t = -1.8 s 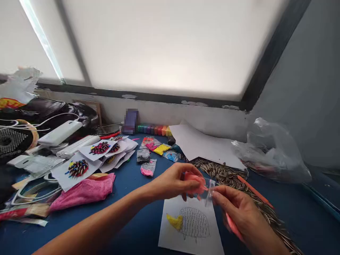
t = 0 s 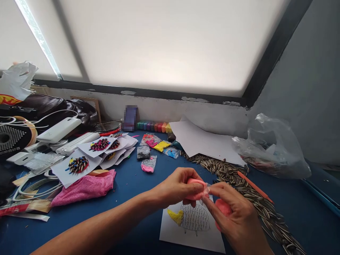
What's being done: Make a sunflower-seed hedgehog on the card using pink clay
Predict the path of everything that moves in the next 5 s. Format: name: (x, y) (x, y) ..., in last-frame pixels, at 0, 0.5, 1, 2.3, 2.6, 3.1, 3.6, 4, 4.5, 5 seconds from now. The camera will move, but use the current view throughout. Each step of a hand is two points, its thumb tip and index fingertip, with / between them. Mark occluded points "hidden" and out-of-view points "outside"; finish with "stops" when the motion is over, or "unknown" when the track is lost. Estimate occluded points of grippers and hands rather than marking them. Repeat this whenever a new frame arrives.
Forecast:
lump of pink clay: (223, 210) (223, 209) (237, 222) (233, 214) (232, 215) (209, 192) (204, 190) (202, 192) (202, 194) (200, 190)
small clear bag of salmon-pink clay: (198, 188) (198, 188) (185, 170) (182, 167) (170, 165) stops
left hand: (210, 188)/(202, 188) (212, 187)/(201, 188) (194, 165)/(189, 169) (185, 171)/(182, 165) (191, 167)/(192, 166) (214, 192)/(205, 195) (211, 189)/(209, 185) (213, 199)/(210, 186) (216, 201)/(214, 191) (215, 194)/(212, 185)
right hand: (204, 193)/(200, 194) (205, 192)/(200, 194) (212, 187)/(207, 188) (215, 181)/(220, 192) (215, 182)/(210, 181) (215, 185)/(209, 172) (213, 187)/(218, 192) (214, 185)/(210, 185) (207, 192)/(212, 191) (209, 187)/(207, 186)

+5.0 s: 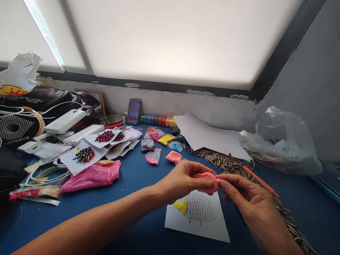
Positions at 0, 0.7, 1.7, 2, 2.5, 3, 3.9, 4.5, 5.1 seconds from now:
lump of pink clay: (208, 182) (208, 182) (207, 181) (210, 183) (209, 186) (209, 199) (212, 197) (212, 189) (207, 184)
left hand: (224, 185)/(220, 177) (221, 184)/(216, 173) (223, 177)/(217, 178) (225, 181)/(222, 179) (227, 185)/(220, 185) (227, 196)/(219, 198) (235, 215)/(217, 206) (228, 187)/(218, 187) (220, 178)/(216, 182)
right hand: (217, 179)/(214, 178) (217, 180)/(214, 183) (216, 185)/(217, 177) (219, 182)/(215, 183) (220, 185)/(216, 179) (217, 188)/(212, 189) (217, 190)/(214, 193) (222, 188)/(214, 188) (214, 194)/(210, 191)

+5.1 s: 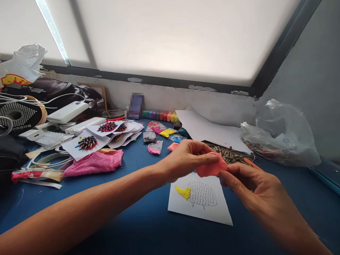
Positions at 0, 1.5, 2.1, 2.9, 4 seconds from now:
lump of pink clay: (211, 165) (210, 176) (209, 176) (211, 170) (212, 168)
left hand: (225, 157)/(220, 164) (220, 187)/(220, 167) (220, 172)/(216, 178) (223, 158)/(222, 168) (226, 154)/(221, 162)
right hand: (219, 173)/(214, 173) (215, 171)/(210, 174) (220, 169)/(215, 164) (224, 167)/(218, 154) (223, 169)/(215, 152)

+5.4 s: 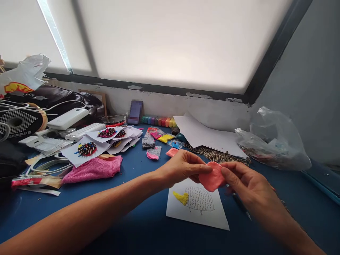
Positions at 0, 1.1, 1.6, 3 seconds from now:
lump of pink clay: (211, 176) (208, 185) (201, 192) (197, 200)
left hand: (220, 169)/(210, 174) (188, 212)/(196, 177) (206, 198)/(203, 182) (188, 214)/(188, 193)
right hand: (219, 166)/(215, 169) (206, 175)/(205, 181) (204, 189)/(200, 187) (191, 188)/(193, 202)

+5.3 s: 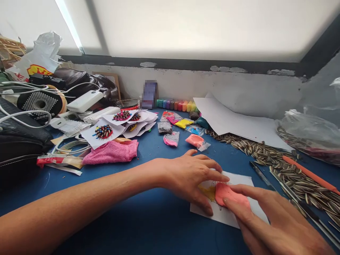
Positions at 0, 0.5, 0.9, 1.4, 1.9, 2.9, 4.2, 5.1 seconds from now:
left hand: (215, 211)/(232, 186) (212, 210)/(231, 193) (214, 212)/(232, 181) (214, 217)/(225, 180) (214, 218)/(225, 177) (215, 219)/(227, 183) (215, 219)/(232, 178) (216, 222)/(235, 185)

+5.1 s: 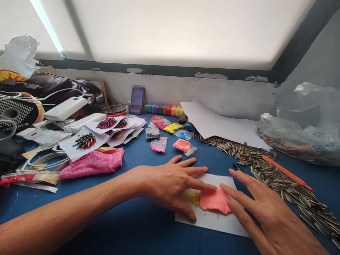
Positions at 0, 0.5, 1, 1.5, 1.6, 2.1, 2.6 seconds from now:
left hand: (199, 227)/(218, 187) (205, 223)/(218, 186) (204, 220)/(217, 186) (202, 219)/(217, 185) unknown
right hand: (231, 203)/(221, 185) (236, 224)/(225, 191) (239, 242)/(219, 203) (236, 233)/(214, 202) (234, 233)/(212, 204) (232, 238)/(210, 208) (236, 210)/(236, 204)

